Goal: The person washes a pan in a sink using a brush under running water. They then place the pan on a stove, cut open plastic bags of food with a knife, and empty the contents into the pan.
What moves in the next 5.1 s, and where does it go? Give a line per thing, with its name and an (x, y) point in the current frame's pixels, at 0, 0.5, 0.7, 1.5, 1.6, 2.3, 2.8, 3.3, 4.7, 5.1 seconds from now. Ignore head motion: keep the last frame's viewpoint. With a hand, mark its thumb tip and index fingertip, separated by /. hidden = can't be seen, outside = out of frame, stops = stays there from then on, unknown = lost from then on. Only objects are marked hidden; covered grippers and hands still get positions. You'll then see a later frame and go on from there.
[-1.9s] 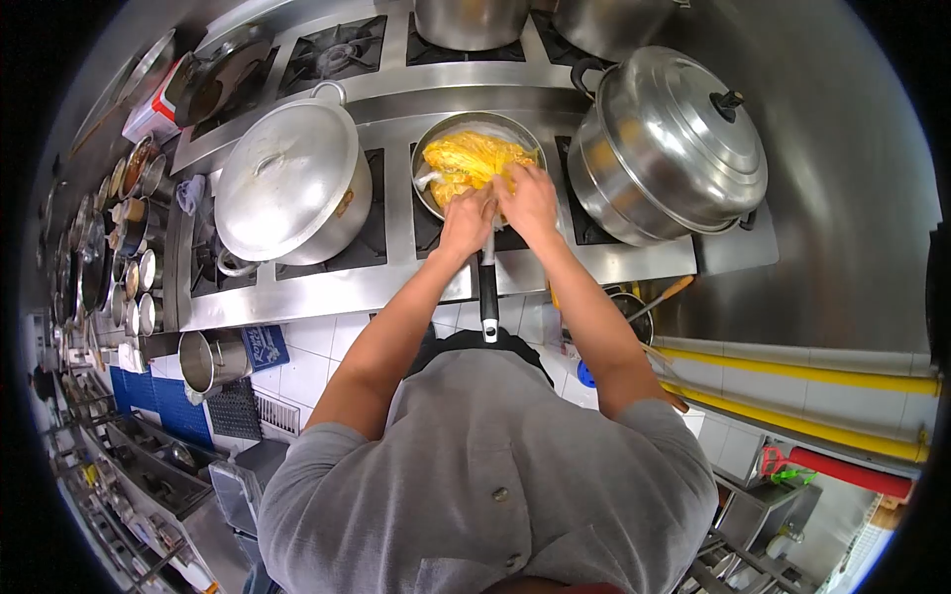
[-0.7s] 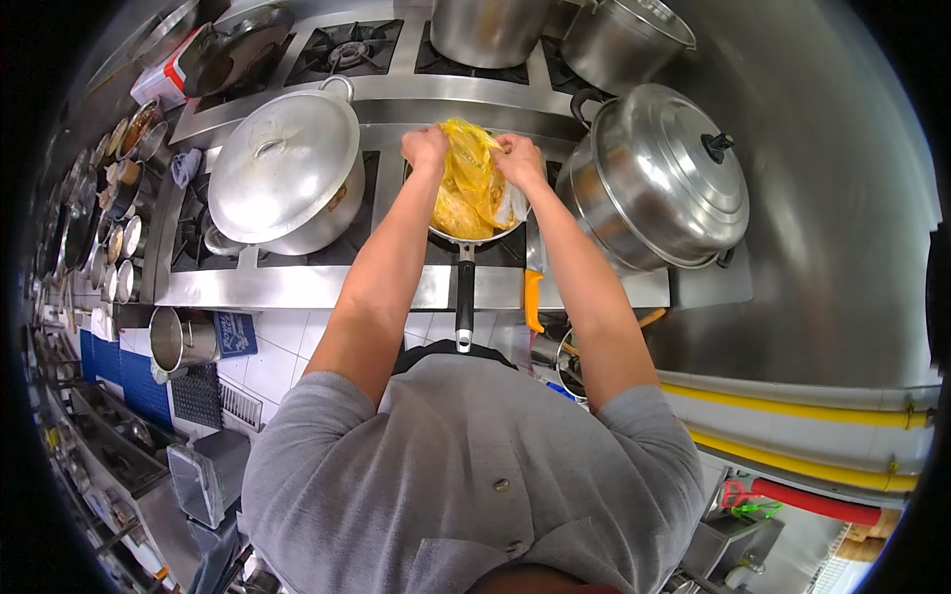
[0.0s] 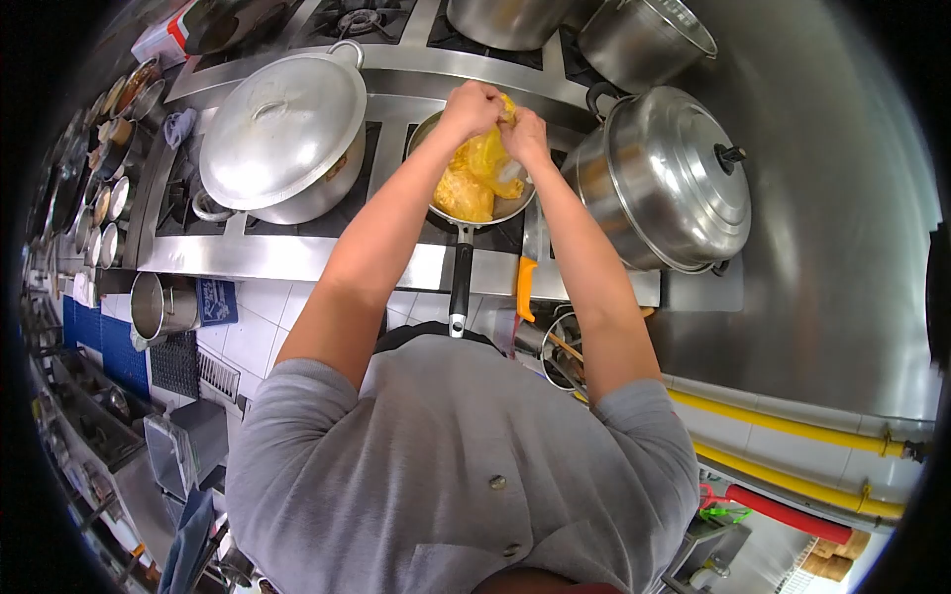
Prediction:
yellow-stained plastic food bag: (498, 146) (502, 145) (502, 142) (496, 135) (495, 132) (490, 155) (488, 139) (516, 113) (548, 119) (328, 266)
yellow-stained plastic food bag with white knot: (462, 195) (467, 189) (470, 191) (473, 187) (474, 185) (478, 179) (484, 175) (457, 206) (440, 178) (441, 177)
left hand: (493, 97)/(489, 99) (448, 168)/(440, 169) (455, 162)/(440, 163) (473, 139)/(452, 135) (473, 131)/(452, 128) (466, 138)/(445, 134) (468, 125)/(447, 117) (461, 148)/(443, 139) (472, 237)/(468, 222) (290, 396)/(290, 386)
right hand: (498, 121)/(502, 111) (526, 124)/(526, 118) (529, 128)/(529, 120) (505, 107)/(503, 101) (507, 103)/(504, 100) (518, 152)/(521, 143) (510, 141)/(508, 139) (565, 85)/(566, 78) (579, 113)/(569, 114) (229, 335)/(234, 303)

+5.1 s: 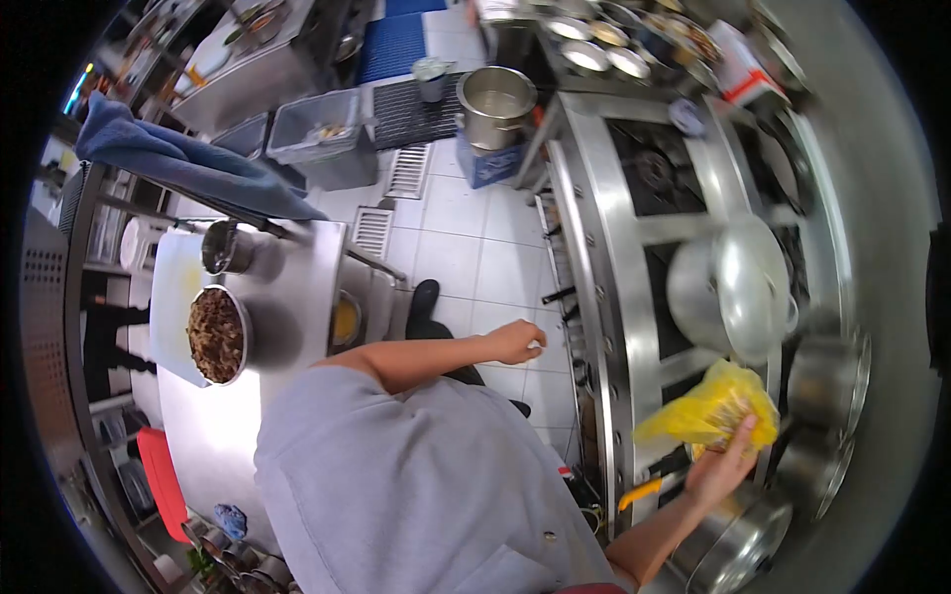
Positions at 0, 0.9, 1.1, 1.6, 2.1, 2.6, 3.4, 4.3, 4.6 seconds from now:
yellow-stained plastic food bag: (718, 410) (322, 120) (322, 120) hidden hidden hidden hidden hidden hidden
yellow-stained plastic food bag with white knot: (719, 410) (718, 410) (718, 410) (718, 410) (718, 419) (740, 437) (732, 434) (731, 445) (729, 453)
orange-handled kitchen knife: (658, 481) (658, 481) (658, 481) (666, 485) (649, 497) (725, 484) (732, 488) (687, 518) (719, 540)
left hand: (539, 350)/(543, 345) (331, 204)/(337, 203) (398, 214)/(401, 219) (704, 442)/(703, 427) (737, 411)/(738, 401) (767, 445)/(768, 427) (761, 431)/(755, 418) (763, 442)/(751, 431) (756, 450)/(743, 438)
right hand: (751, 417)/(748, 396) (339, 149)/(341, 148) (438, 248)/(440, 249) (667, 493)/(667, 497) (648, 510)/(655, 513) (718, 496)/(710, 490) (719, 471)/(712, 468) (648, 498)/(664, 497) (687, 490)/(706, 494)

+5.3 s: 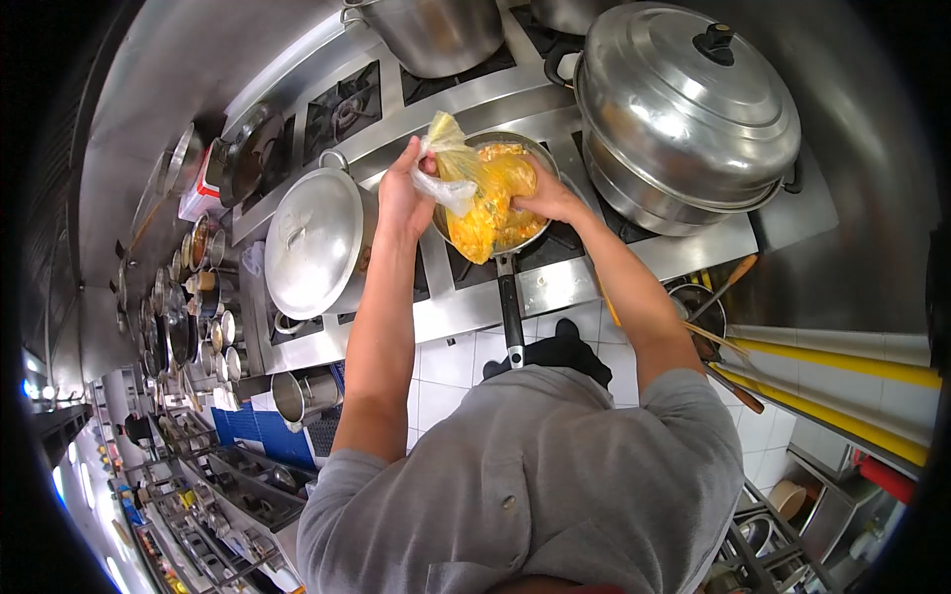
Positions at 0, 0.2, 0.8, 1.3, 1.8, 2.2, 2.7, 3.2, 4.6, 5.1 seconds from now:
yellow-stained plastic food bag with white knot: (475, 196) (475, 193) (485, 198) (481, 194) (481, 194) (483, 193) (492, 201) (492, 210) (507, 161) (519, 164)
left hand: (415, 139)/(428, 147) (415, 147)/(429, 148) (481, 222)/(457, 202) (477, 228)/(462, 225) (451, 227)/(449, 223) (454, 209)/(450, 213) (440, 188)/(444, 190) (467, 197)/(468, 198) (442, 205)/(438, 194) (312, 492)/(306, 489)
right hand: (511, 203)/(519, 156) (501, 190)/(521, 159) (518, 232)/(536, 219) (515, 207)/(525, 200) (525, 216)/(525, 214) (513, 209)/(518, 210) (516, 171)/(520, 168) (503, 190)/(496, 181) (504, 155)/(503, 137) (516, 161)/(526, 143)

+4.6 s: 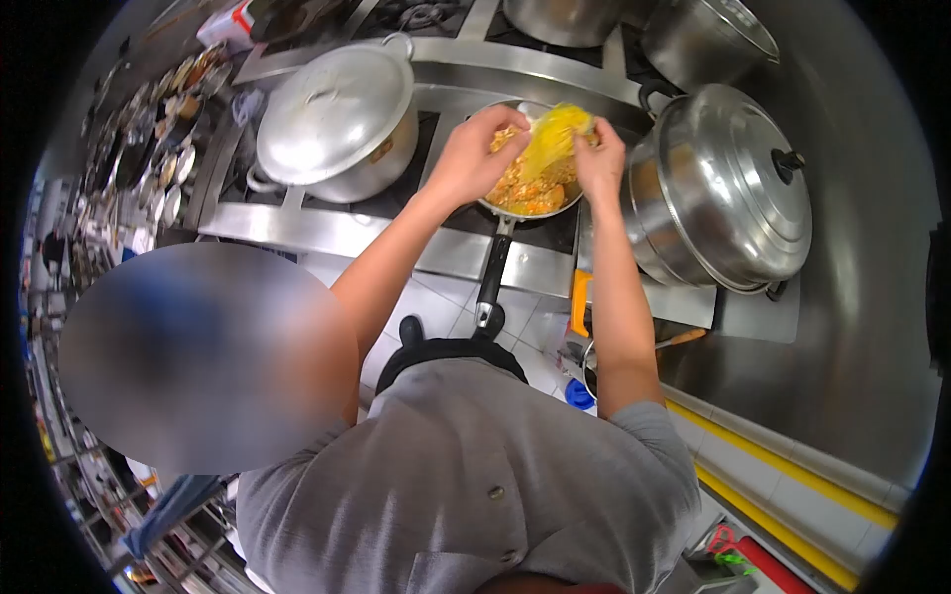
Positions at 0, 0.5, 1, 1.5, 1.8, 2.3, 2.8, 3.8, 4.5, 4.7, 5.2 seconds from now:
yellow-stained plastic food bag with white knot: (554, 140) (579, 146) (130, 221) (168, 379) (212, 401) stops
orange-handled kitchen knife: (584, 273) (584, 273) (584, 273) (584, 273) (584, 273) (584, 273) (584, 273) (585, 308) (274, 328) (169, 353) (116, 410)
blue towel: (171, 509) (171, 509) (161, 520) (204, 513) (233, 528) (185, 493) (194, 504) (198, 503) (198, 503) (198, 503) (216, 532)
left hand: (522, 141)/(519, 129) (207, 379)/(201, 373) (179, 494)/(187, 512) (212, 488)/(207, 483) (209, 460)/(211, 451) (183, 452)/(182, 443) (211, 468)/(205, 466) (372, 336)/(356, 314) (189, 416)/(175, 412) (191, 464)/(180, 467) (198, 494)/(211, 507)
right hand: (575, 134)/(582, 120) (581, 145)/(596, 136) (110, 245)/(116, 214) (134, 395)/(133, 390) (185, 412)/(186, 410) (182, 460)/(174, 461) (227, 494)/(218, 491) (574, 334)/(586, 330) (284, 342)/(286, 332) (174, 352)/(175, 342) (112, 403)/(111, 394)

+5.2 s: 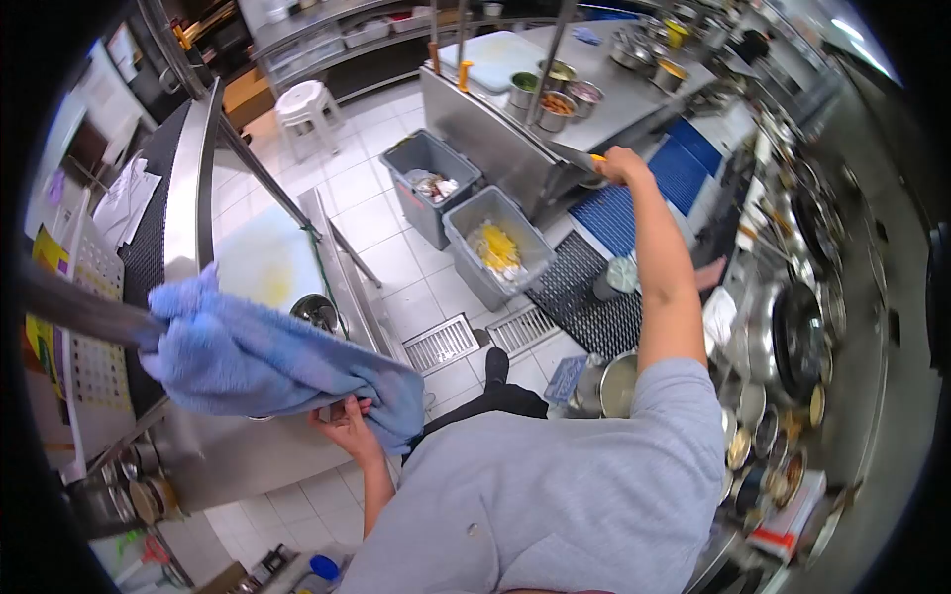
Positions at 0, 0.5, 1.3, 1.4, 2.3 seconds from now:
orange-handled kitchen knife: (582, 159) (546, 134) hidden hidden hidden
blue towel: (282, 364) (293, 336) (321, 415) hidden hidden
left hand: (349, 397)/(324, 395) (385, 382)/(395, 398) (339, 585)/(324, 581) outside (429, 581)/(439, 573)
right hand: (596, 165)/(609, 168) (549, 114)/(555, 110) (342, 525)/(337, 515) (318, 548)/(312, 540) (180, 488)/(174, 481)

